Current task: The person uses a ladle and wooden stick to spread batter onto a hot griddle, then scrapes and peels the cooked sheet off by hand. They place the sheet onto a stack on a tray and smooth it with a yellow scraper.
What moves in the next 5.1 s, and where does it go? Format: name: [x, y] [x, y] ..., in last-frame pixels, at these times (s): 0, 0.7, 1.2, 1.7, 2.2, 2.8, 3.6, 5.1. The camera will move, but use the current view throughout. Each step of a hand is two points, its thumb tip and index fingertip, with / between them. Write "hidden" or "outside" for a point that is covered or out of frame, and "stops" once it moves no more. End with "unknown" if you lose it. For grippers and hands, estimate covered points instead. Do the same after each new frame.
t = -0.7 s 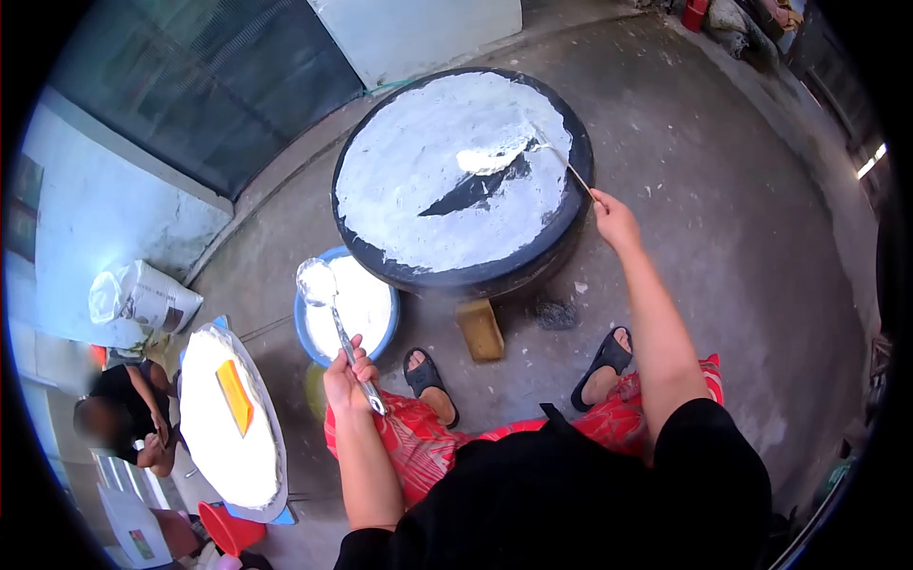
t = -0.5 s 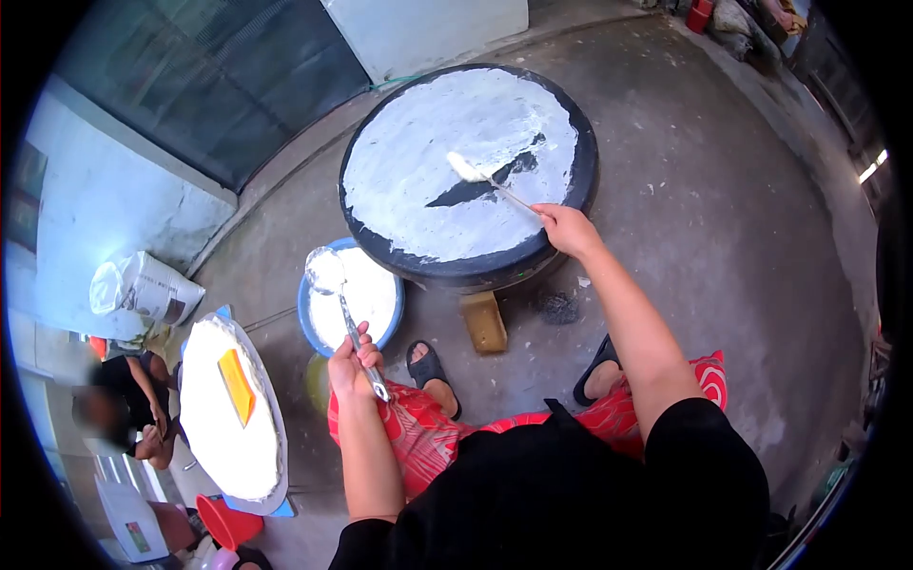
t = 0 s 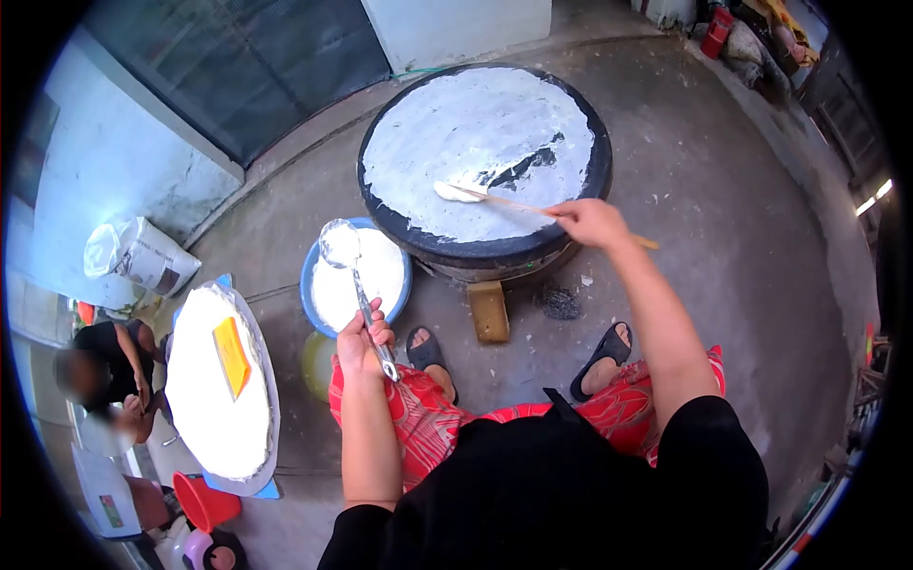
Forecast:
metal ladle: [357, 281] [355, 285] [361, 284] [366, 280] [386, 267] [453, 248] [461, 240] [350, 340]
flat wooden stick: [539, 211] [496, 241] [562, 202] [596, 182] [581, 209] [555, 236] [528, 202] [425, 230]
left hand: [358, 310]/[376, 300] [356, 312]/[375, 303] [360, 311]/[379, 302] [363, 308]/[383, 299] [379, 306]/[402, 299] [448, 285]/[461, 286] [445, 278]/[476, 260] [453, 285]/[468, 282]
right hand: [568, 220]/[556, 212] [540, 289]/[529, 262] [592, 261]/[589, 233] [622, 215]/[617, 201] [617, 243]/[608, 230] [582, 270]/[577, 257] [567, 265]/[565, 241] [545, 273]/[536, 275]

